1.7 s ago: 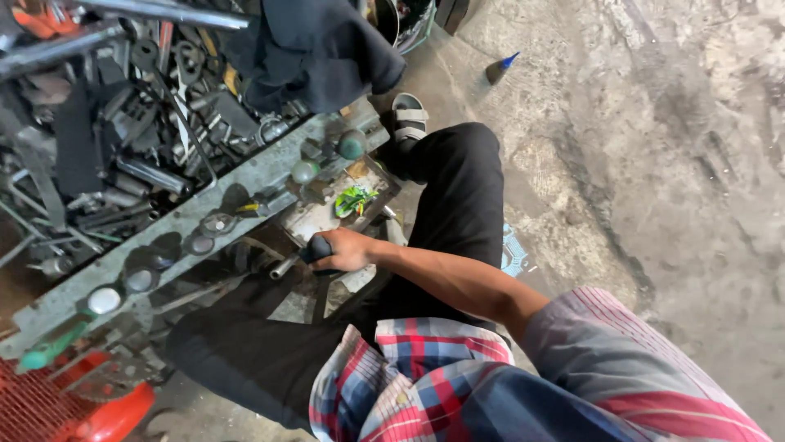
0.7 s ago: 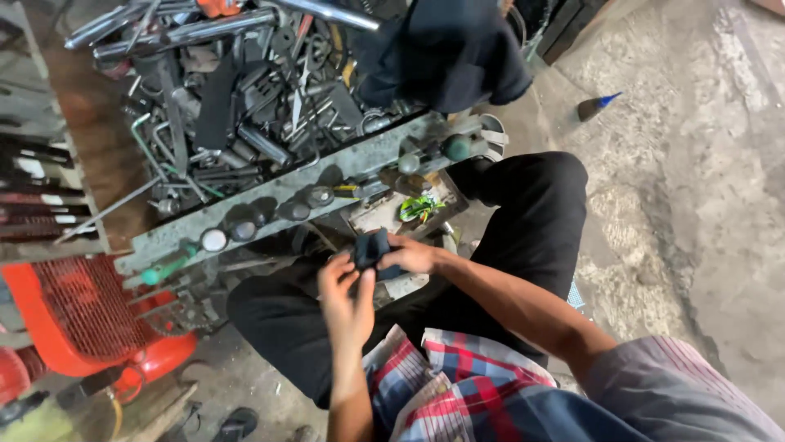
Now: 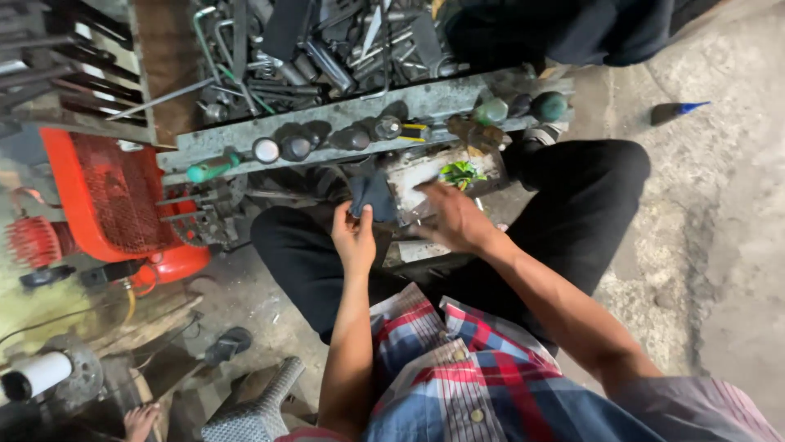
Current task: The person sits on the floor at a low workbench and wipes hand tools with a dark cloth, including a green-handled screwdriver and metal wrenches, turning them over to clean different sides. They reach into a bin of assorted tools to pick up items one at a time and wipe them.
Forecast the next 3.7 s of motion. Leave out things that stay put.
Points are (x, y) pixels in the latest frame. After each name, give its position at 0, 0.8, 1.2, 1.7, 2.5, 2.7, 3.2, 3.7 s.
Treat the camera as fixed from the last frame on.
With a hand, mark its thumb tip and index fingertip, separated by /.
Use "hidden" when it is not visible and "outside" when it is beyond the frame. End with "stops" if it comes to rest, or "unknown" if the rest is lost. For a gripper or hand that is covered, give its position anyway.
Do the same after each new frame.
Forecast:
dark cloth: (372, 195) (375, 178) (372, 175) (368, 209) (376, 201) (395, 197) stops
green-handled screwdriver: (212, 168) (212, 168) (212, 168) (212, 168) (212, 168) (212, 168) (194, 159) (105, 203)
left hand: (367, 207)/(359, 202) (368, 186)/(361, 181) (364, 189)/(361, 185) (370, 210)/(371, 207) (397, 252)/(389, 237) (342, 226)/(327, 214) (203, 167)/(160, 159) (84, 211)/(65, 199)
right hand: (414, 231)/(416, 189) outside/(107, 385) (278, 380)/(284, 359) (363, 232)/(348, 194) (431, 172)/(395, 186) (421, 177)/(399, 178) stops

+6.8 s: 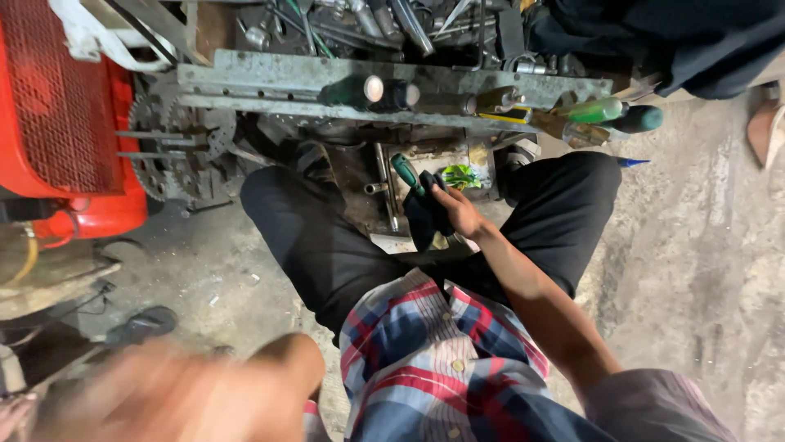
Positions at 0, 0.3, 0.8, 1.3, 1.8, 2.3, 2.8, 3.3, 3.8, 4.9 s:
dark cloth: (427, 214) (425, 217) (415, 224) (414, 213) (401, 213) (418, 219) (411, 212) (414, 202) (421, 221) (427, 211)
green-handled screwdriver: (408, 174) (393, 186) (390, 183) (374, 180) (376, 173) (372, 186) (381, 181) (364, 184) (351, 183) (310, 163)
left hand: (296, 330)/(224, 291) (378, 191)/(367, 180) (392, 191)/(389, 187) (374, 180)/(365, 190) (380, 180)/(368, 188) (360, 174)/(353, 165) (380, 182)/(379, 170) (357, 173)/(348, 181) (337, 174)/(336, 179) (351, 182)/(362, 182)
right hand: (435, 187)/(425, 201) (444, 186)/(420, 201) (418, 210)/(427, 198) (412, 211)/(424, 204) (402, 203)/(405, 209) (421, 223)/(419, 213) (409, 206)/(421, 209) (416, 211)/(428, 201) (421, 220)/(426, 208) (433, 213)/(433, 210)

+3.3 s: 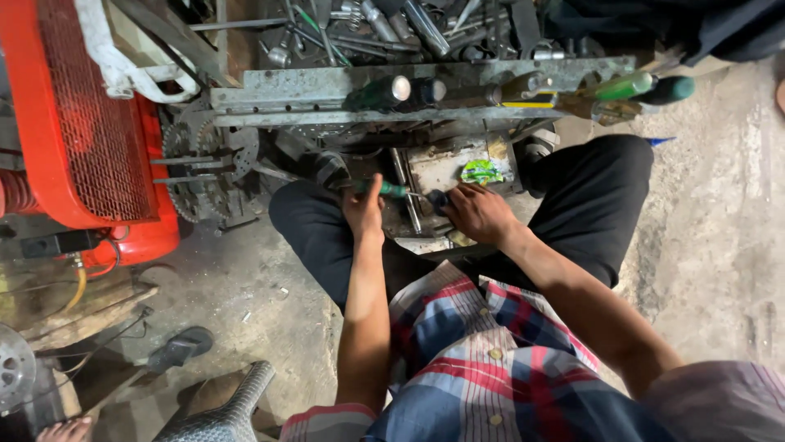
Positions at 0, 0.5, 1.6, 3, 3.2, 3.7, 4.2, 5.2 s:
dark cloth: (439, 203) (447, 220) (452, 211) (437, 180) (452, 177) (510, 169) (488, 166) (484, 164)
green-handled screwdriver: (386, 189) (374, 189) (333, 174) (459, 153) (475, 150) (489, 151) (504, 153) (474, 180)
left hand: (379, 179)/(371, 188) (360, 182)/(359, 187) (373, 189)/(385, 188) (442, 211)/(444, 229) (450, 214)/(454, 221) (481, 217)/(464, 240) (470, 213)/(472, 212) (451, 213)/(440, 231)
right hand: (442, 211)/(452, 200) (447, 219)/(451, 207) (458, 212)/(458, 209) (463, 177)/(448, 173) (468, 171)/(452, 168) (553, 146)/(501, 149) (536, 142)/(505, 139) (497, 141)/(494, 162)

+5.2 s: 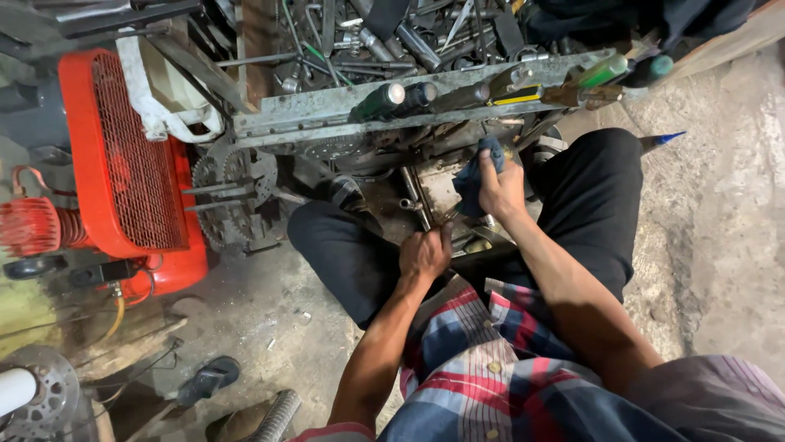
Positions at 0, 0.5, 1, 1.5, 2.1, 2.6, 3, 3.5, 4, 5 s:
dark cloth: (476, 176) (483, 161) (508, 175) (465, 181) (492, 182) (462, 180) (459, 175) (467, 175) (474, 172) (479, 167)
green-handled screwdriver: (469, 191) (458, 204) hidden hidden (469, 198) hidden hidden hidden (438, 192) (444, 199)
left hand: (450, 224)/(442, 242) (447, 221)/(451, 237) (466, 234)/(455, 251) (458, 219)/(460, 213) (452, 221)/(452, 239) (456, 222)/(453, 216) (450, 219)/(445, 207) (451, 219)/(447, 206) (432, 214)/(446, 221) (441, 214)/(445, 211)
right hand: (485, 152)/(486, 173) (519, 146)/(487, 143) (521, 138)/(499, 148) (487, 162)/(478, 168) (519, 148)/(479, 156) (481, 161)/(468, 170) (477, 178)/(460, 166) (468, 179)/(467, 181) (477, 175)/(471, 172) (454, 184)/(464, 169)

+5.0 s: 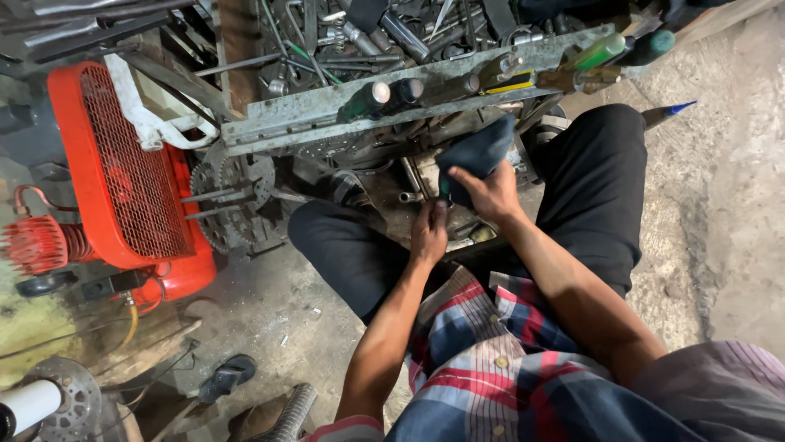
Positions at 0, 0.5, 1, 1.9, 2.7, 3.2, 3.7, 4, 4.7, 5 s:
dark cloth: (477, 152) (467, 162) (479, 159) (483, 152) (475, 149) (497, 140) (506, 131) (494, 144) (501, 132) (482, 153)
green-handled screwdriver: (444, 187) (441, 180) (439, 173) (448, 186) (429, 175) (444, 163) (463, 175) (457, 168) (454, 165) (459, 155)
left hand: (441, 203)/(446, 199) (442, 202)/(445, 198) (433, 200)/(441, 214) (445, 203)/(448, 198) (422, 195)/(442, 207) (439, 185)/(459, 200) (454, 183)/(476, 201) (446, 180)/(461, 207) (445, 180)/(465, 204) (461, 172)/(459, 183)
right hand: (452, 172)/(462, 156) (446, 183)/(452, 168) (459, 179)/(465, 161) (460, 167)/(471, 155) (468, 176)/(466, 157) (487, 164)/(486, 141) (497, 141)/(494, 131) (487, 162)/(482, 147) (491, 140)/(488, 128) (487, 153)/(476, 143)

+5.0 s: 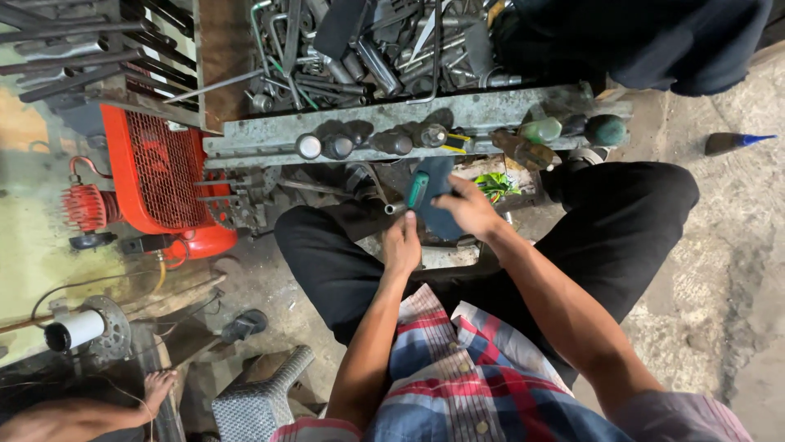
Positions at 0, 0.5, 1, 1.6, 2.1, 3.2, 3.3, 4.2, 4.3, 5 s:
dark cloth: (435, 196) (441, 198) (440, 175) (432, 173) (444, 174) (444, 180) (431, 181) (456, 188) (442, 184) (442, 188)
left hand: (413, 213)/(417, 219) (416, 214)/(414, 218) (411, 217)/(409, 228) (408, 212)/(403, 222) (416, 209)/(409, 209) (413, 209)/(406, 210) (407, 206)/(402, 207) (419, 215)/(411, 215) (417, 213)/(409, 211) (415, 211)/(407, 207)
right hand: (438, 198)/(434, 184) (443, 204)/(435, 199) (446, 193)/(434, 170) (445, 198)/(435, 169) (451, 195)/(449, 161) (454, 190)/(449, 162) (450, 195)/(440, 168) (449, 178)/(448, 170) (441, 183)/(439, 170) (439, 186)/(438, 171)

